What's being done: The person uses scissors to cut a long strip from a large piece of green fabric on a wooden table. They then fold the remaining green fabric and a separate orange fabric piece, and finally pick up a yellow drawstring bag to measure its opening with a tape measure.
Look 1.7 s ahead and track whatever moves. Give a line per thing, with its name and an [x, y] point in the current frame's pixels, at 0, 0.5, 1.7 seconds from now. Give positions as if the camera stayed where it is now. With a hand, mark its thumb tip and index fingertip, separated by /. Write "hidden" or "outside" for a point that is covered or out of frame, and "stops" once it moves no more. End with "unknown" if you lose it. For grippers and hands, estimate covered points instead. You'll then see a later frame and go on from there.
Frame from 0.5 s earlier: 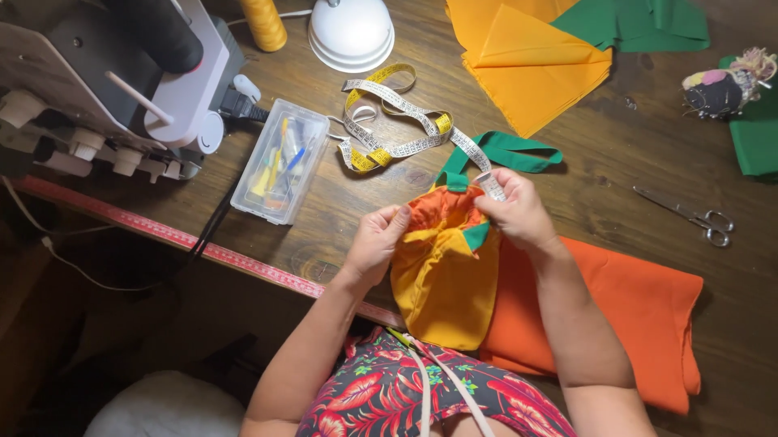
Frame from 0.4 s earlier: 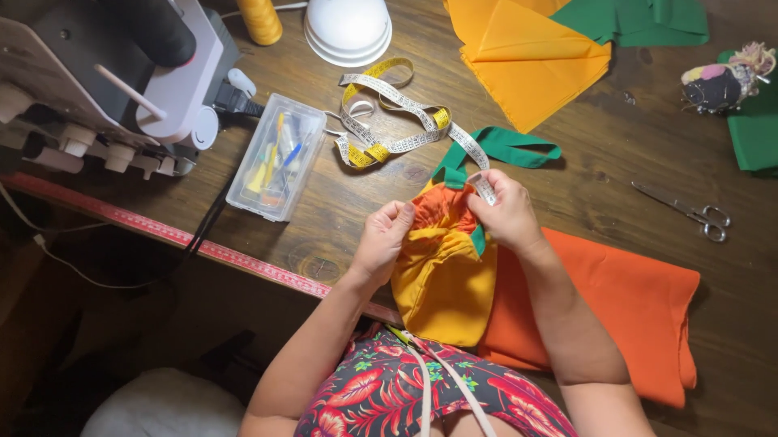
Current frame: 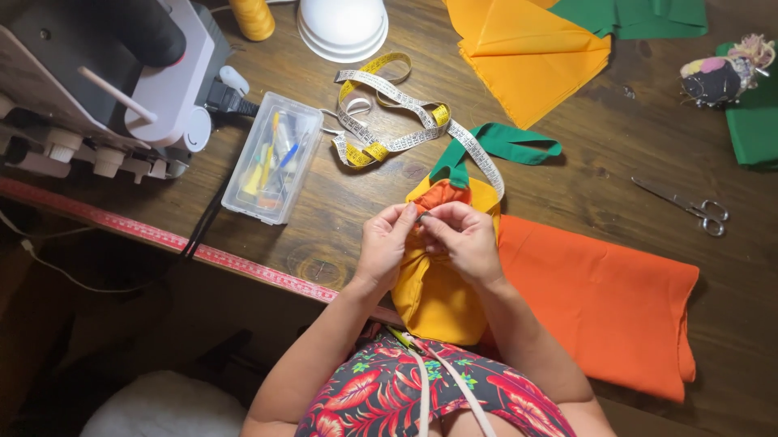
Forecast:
right hand: [424, 217]/[426, 215] [415, 210]/[425, 213] [429, 233]/[433, 231]

